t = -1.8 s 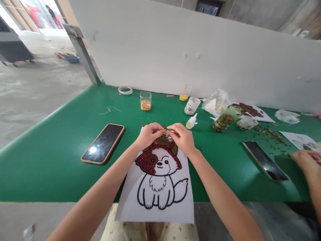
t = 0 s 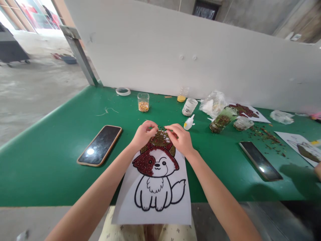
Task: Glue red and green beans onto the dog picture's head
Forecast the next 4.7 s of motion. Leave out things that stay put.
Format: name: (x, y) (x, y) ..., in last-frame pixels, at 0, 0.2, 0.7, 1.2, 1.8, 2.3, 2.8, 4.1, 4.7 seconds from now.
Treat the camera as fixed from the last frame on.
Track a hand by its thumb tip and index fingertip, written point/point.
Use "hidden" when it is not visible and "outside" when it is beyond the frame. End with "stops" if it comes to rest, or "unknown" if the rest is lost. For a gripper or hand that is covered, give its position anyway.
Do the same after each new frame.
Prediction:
small white glue bottle with yellow label: (189, 123) (189, 123) (189, 123) (189, 123) (189, 123) (189, 123) (189, 123) (179, 125) (161, 133)
left hand: (157, 128)/(157, 131) (151, 126)/(153, 129) (152, 125)/(152, 132) (160, 129)/(159, 131) (155, 123)/(157, 126) (152, 122)/(149, 123) (143, 119)/(141, 120) (152, 124)/(149, 127) (155, 138)/(163, 135)
right hand: (169, 131)/(164, 129) (169, 131)/(164, 129) (169, 131)/(164, 129) (167, 133)/(164, 127) (171, 130)/(169, 127) (202, 118)/(196, 115) (187, 125)/(190, 123) (177, 127)/(179, 123) (158, 133)/(156, 125)

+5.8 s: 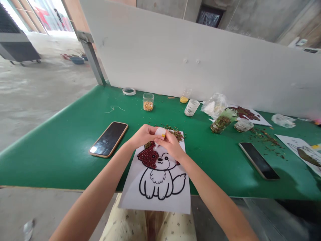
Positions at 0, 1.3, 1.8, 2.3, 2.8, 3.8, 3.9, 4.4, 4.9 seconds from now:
left hand: (164, 139)/(166, 138) (162, 139)/(162, 140) (162, 138)/(162, 140) (163, 136)/(163, 137) (163, 139)/(157, 143) (164, 140)/(161, 142) stops
right hand: (155, 139)/(154, 130) (154, 138)/(154, 132) (154, 138)/(154, 134) (156, 135)/(155, 125) (158, 133)/(152, 127) (153, 140)/(154, 136) stops

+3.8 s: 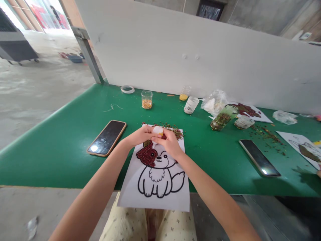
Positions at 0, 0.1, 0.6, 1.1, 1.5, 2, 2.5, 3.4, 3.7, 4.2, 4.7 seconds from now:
small white glue bottle with yellow label: (157, 133) (158, 133) (157, 132) (157, 132) (158, 133) (158, 133) (160, 132) (161, 132) (161, 132) (156, 127) (162, 126)
left hand: (162, 139)/(159, 140) (162, 139)/(159, 140) (162, 138)/(159, 140) (162, 138)/(160, 140) (162, 138)/(161, 139) (162, 139)/(160, 140) (164, 138)/(164, 140) (166, 138)/(165, 138) (167, 138)/(166, 139) (160, 126)/(163, 129) (158, 128)/(167, 121)
right hand: (151, 138)/(152, 135) (151, 138)/(152, 134) (151, 138)/(151, 133) (151, 138)/(151, 132) (151, 138)/(152, 132) (151, 139)/(152, 133) (153, 139)/(154, 133) (155, 139)/(156, 133) (156, 139)/(157, 134) (163, 129)/(164, 123) (168, 121)/(161, 133)

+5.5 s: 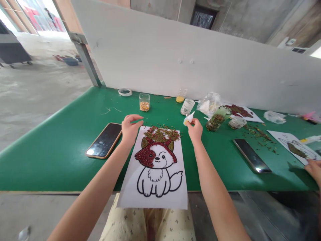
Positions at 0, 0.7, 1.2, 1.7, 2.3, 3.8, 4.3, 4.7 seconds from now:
left hand: (143, 122)/(143, 118) (143, 124)/(143, 122) (145, 125)/(146, 123) (146, 125)/(146, 123) (146, 126)/(147, 123) (161, 134)/(161, 137) (159, 128)/(160, 132) (154, 124)/(157, 126)
right hand: (186, 122)/(188, 121) (164, 136)/(164, 138) (156, 145)/(157, 146) (159, 141)/(158, 143) (160, 138)/(160, 139) (169, 125)/(171, 127) (163, 131)/(165, 132) (157, 134)/(159, 136)

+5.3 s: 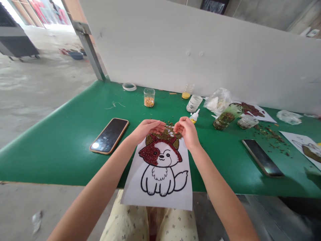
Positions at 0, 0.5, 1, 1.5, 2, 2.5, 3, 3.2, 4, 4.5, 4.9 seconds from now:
left hand: (161, 122)/(166, 125) (160, 121)/(164, 124) (149, 113)/(153, 115) (147, 117)/(150, 113) stops
right hand: (180, 121)/(181, 122) (179, 122)/(180, 123) (161, 146)/(159, 147) (162, 144)/(159, 146) (162, 145)/(161, 146) (160, 145)/(158, 146) (158, 146)/(156, 147) stops

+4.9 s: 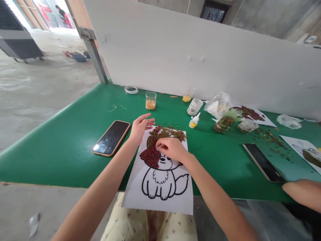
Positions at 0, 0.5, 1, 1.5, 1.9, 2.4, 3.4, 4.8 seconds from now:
right hand: (159, 147)/(157, 148) (157, 149)/(155, 150) (155, 149)/(154, 149) (156, 149)/(155, 150) (158, 148)/(156, 150) (160, 148)/(155, 150) (157, 148)/(156, 151) (193, 123)/(196, 122)

